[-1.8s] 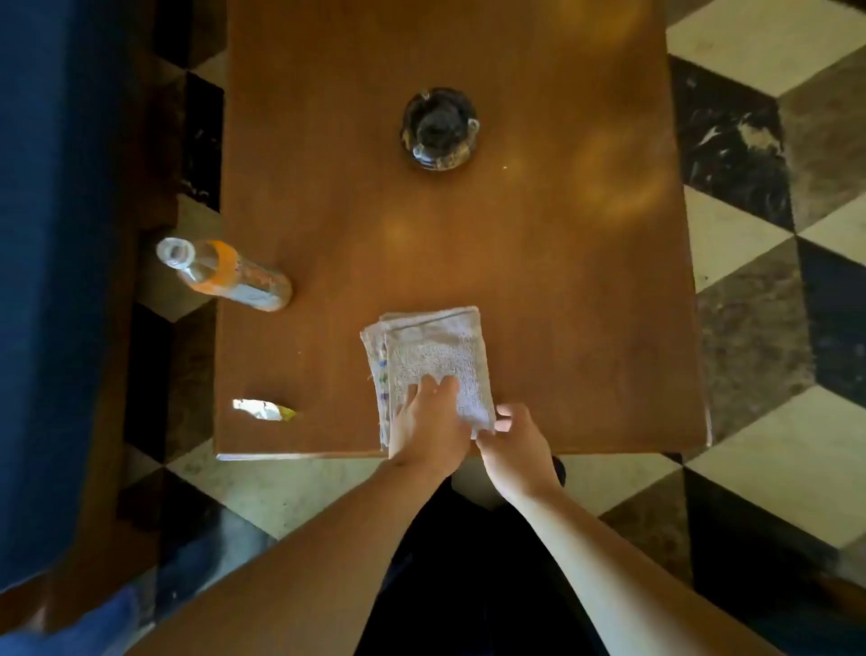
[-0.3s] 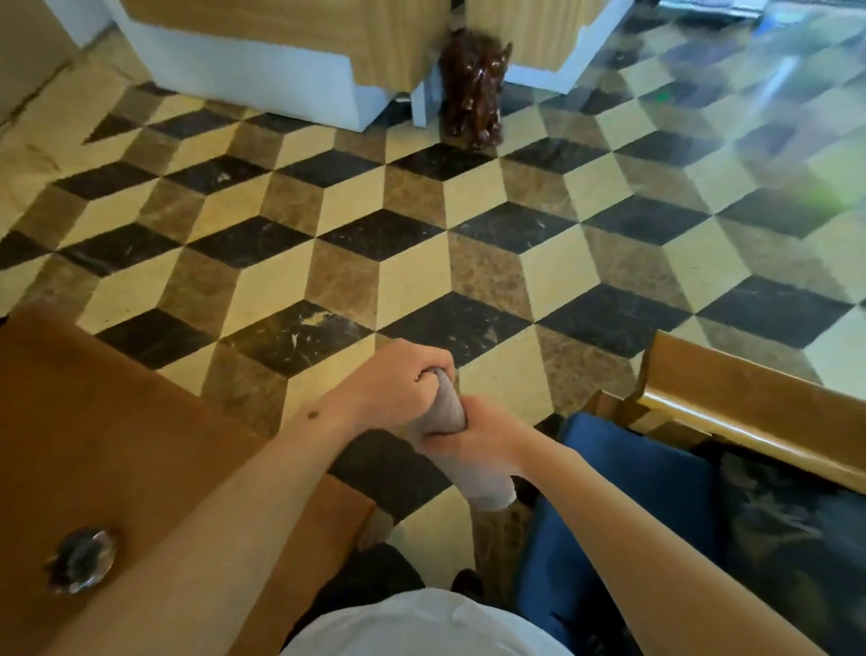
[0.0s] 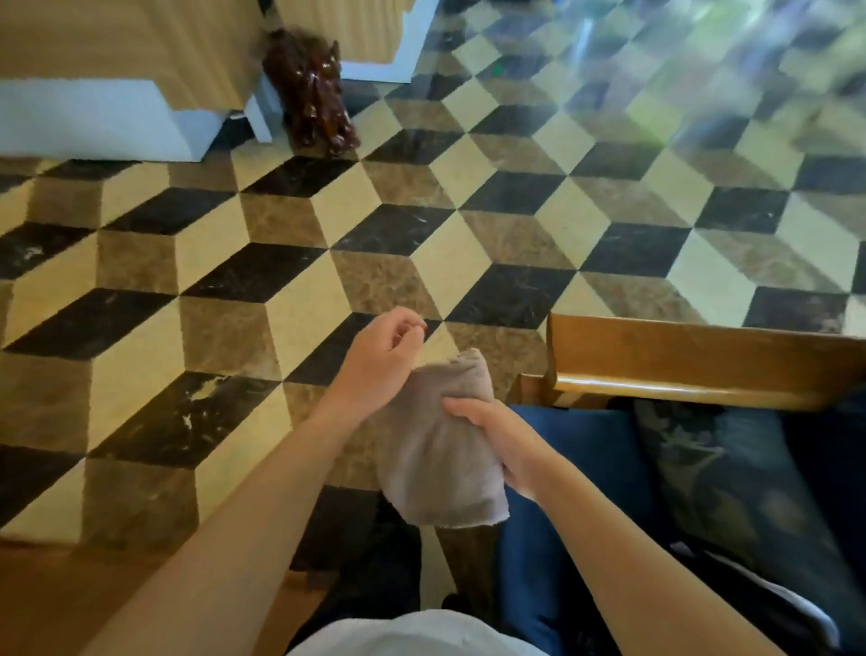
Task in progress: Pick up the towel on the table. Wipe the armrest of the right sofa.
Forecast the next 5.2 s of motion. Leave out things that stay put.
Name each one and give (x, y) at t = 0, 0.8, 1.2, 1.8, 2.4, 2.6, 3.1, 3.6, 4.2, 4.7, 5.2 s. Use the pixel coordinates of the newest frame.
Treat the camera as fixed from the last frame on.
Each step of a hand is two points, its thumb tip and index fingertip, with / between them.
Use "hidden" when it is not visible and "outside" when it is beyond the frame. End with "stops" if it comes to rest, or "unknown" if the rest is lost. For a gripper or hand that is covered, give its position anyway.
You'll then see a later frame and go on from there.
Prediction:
gray folded towel: (440, 444) (573, 331) (649, 316) (681, 328) (613, 305) (577, 330) (585, 345) (636, 355) (573, 351) (621, 362) (581, 332)
left hand: (420, 327)/(430, 333) (571, 307)/(584, 297) (637, 320)/(650, 316) (693, 313)/(690, 329) (685, 283)/(681, 289) (689, 290)/(687, 297) (688, 316)/(708, 363) (689, 322)/(722, 370) (690, 328)/(733, 384) (690, 327)/(739, 386) (693, 328)/(730, 379)
right hand: (436, 406)/(444, 404) (596, 322)/(566, 324) (655, 313)/(635, 311) (684, 326)/(675, 325) (620, 299)/(611, 312) (602, 317)/(570, 329) (608, 338)/(583, 357) (668, 344)/(656, 366) (588, 341)/(567, 352) (646, 353)/(637, 376) (592, 315)/(586, 339)

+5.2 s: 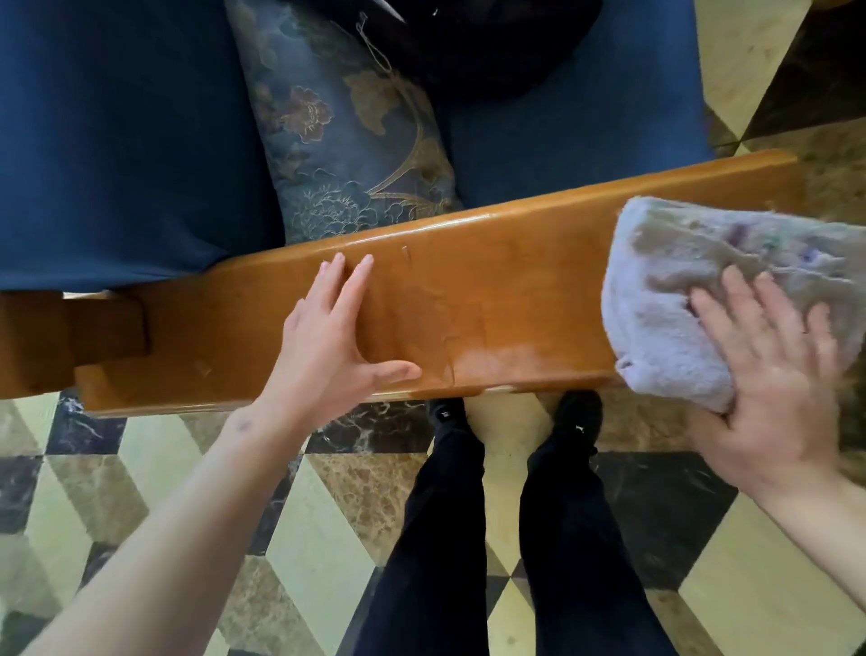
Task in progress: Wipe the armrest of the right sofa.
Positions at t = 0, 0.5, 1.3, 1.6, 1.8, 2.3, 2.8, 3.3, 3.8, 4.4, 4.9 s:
gray folded towel: (731, 295) (621, 261) (504, 286) (432, 296) (362, 304) (482, 278) (439, 295) (227, 334) (221, 372) (527, 271) (719, 292)
left hand: (422, 368)/(364, 250) (423, 392)/(345, 295) (360, 383)/(267, 311) (265, 365)/(211, 338) (275, 364)/(234, 327) (335, 359)/(289, 303) (254, 382)/(209, 353) (106, 398)/(116, 375) (168, 392)/(143, 369) (461, 301)/(437, 245) (650, 235)/(668, 183)
right hand: (683, 369)/(708, 282) (581, 292)/(668, 269) (443, 304)/(506, 266) (373, 316)/(429, 274) (323, 357)/(341, 295) (475, 321)/(472, 269) (381, 319)/(432, 277) (195, 387)/(218, 324) (246, 418)/(212, 407) (531, 344)/(507, 270) (606, 321)/(686, 284)

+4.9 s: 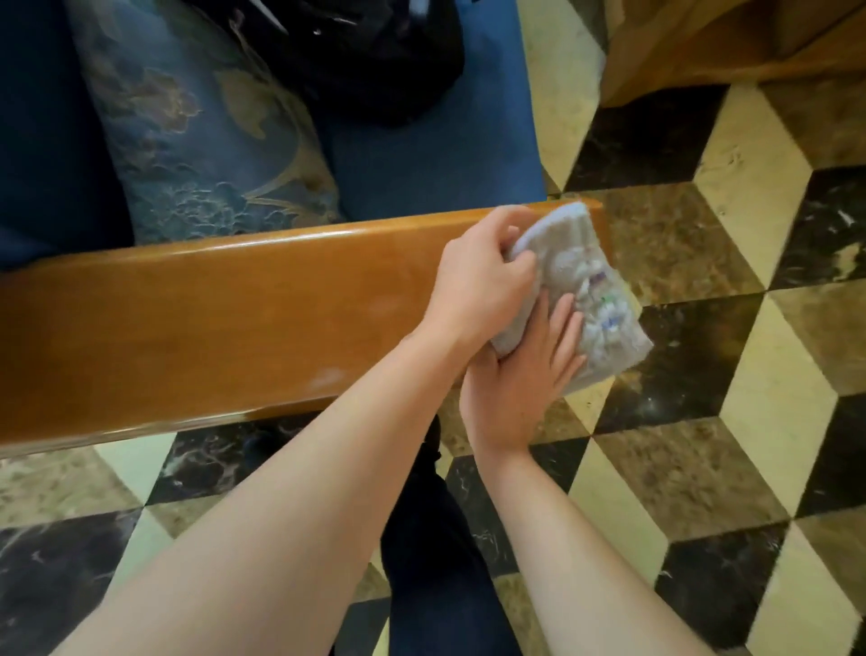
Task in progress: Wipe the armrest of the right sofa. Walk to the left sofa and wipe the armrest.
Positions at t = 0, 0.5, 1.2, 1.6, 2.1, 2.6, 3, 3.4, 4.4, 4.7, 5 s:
gray folded towel: (568, 298) (207, 342) outside hidden hidden hidden hidden hidden hidden hidden hidden
left hand: (521, 251)/(531, 211) (74, 369)/(46, 358) outside unknown
right hand: (489, 323)/(545, 293) (132, 397)/(179, 325) outside unknown

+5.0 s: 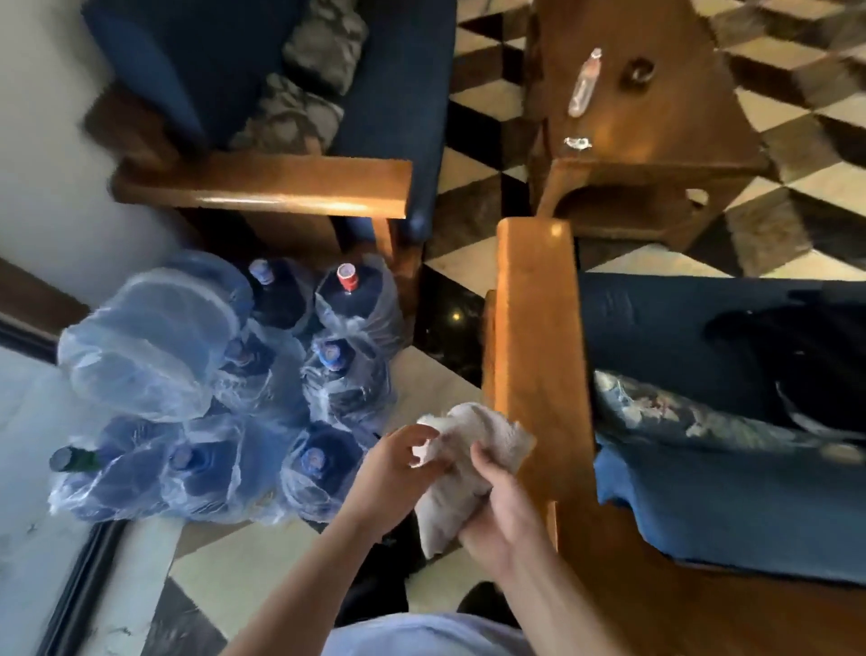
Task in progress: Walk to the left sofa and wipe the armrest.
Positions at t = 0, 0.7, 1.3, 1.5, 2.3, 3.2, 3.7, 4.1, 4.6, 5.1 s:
gray folded towel: (463, 467) (552, 434) (524, 454) (545, 466) (557, 444) (563, 355) (544, 345) (550, 407) (549, 441) (546, 347)
left hand: (446, 461)/(446, 442) (558, 398)/(560, 409) (527, 432)/(535, 447) (550, 452)/(532, 475) (534, 332)/(555, 330) (520, 293)/(537, 291) (513, 319)/(536, 328) (515, 384)/(532, 394) (537, 376)/(558, 388) (529, 242)/(539, 237)
right hand: (465, 443)/(434, 441) (556, 419)/(540, 419) (534, 446)/(521, 438) (557, 450)/(546, 437) (561, 424)/(556, 441) (537, 329)/(563, 353) (501, 352)/(525, 336) (513, 407)/(528, 396) (528, 406)/(550, 428) (537, 316)/(552, 342)

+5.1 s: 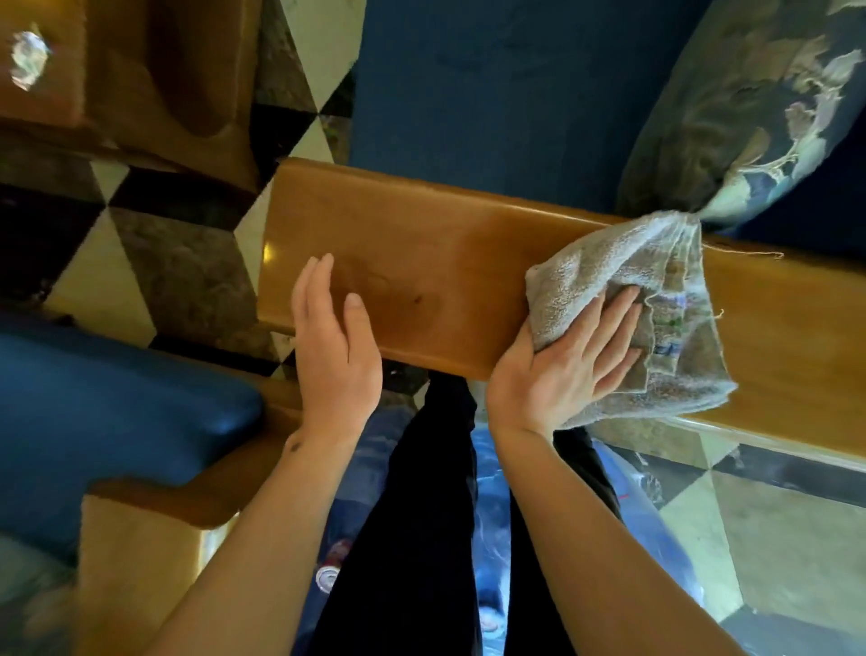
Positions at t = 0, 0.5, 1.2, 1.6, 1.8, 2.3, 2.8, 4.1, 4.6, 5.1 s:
gray folded towel: (633, 318) (461, 257) (404, 298) (697, 334) (848, 362) (808, 368) (305, 259) outside outside (9, 633)
left hand: (348, 295)/(326, 256) (251, 293)/(253, 250) (373, 365)/(367, 321) (665, 393)/(652, 341) (809, 423)/(806, 358) (709, 347)/(747, 311) (246, 282)/(197, 259) outside outside (133, 640)/outside
right hand: (540, 312)/(607, 291) (387, 273)/(439, 225) (430, 376)/(374, 340) (688, 416)/(652, 364) (820, 445)/(786, 384) (676, 373)/(723, 330) (248, 311)/(263, 258) outside outside outside

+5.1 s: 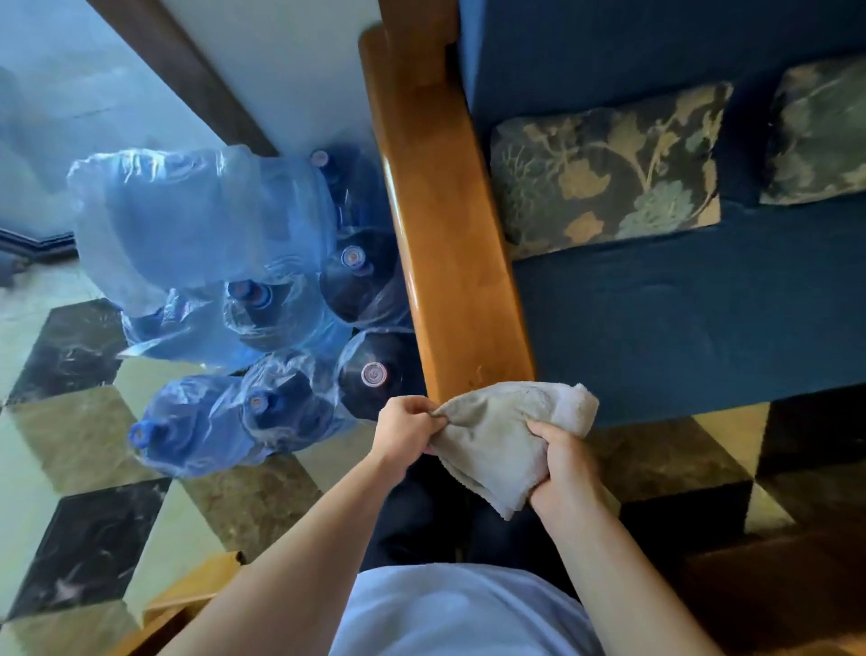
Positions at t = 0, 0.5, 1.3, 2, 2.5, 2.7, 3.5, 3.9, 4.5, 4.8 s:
gray folded towel: (505, 440) (549, 449) (488, 389) (471, 222) (429, 122) (413, 105) (440, 201) (468, 282) (484, 371) (490, 389)
left hand: (439, 423)/(445, 425) (426, 389)/(429, 398) (432, 323)/(434, 300) (415, 264)/(395, 199) (427, 262)/(392, 194) (422, 260)/(393, 191) (425, 311)/(397, 255) (405, 394)/(416, 352) (416, 350)/(421, 329) (424, 311)/(416, 293)
right hand: (521, 419)/(521, 414) (546, 425)/(548, 417) (498, 381)/(505, 369) (475, 214)/(479, 205) (431, 109)/(434, 106) (416, 89)/(410, 93) (448, 230)/(424, 225) (473, 311)/(448, 307) (436, 429)/(452, 377) (492, 438)/(479, 407)

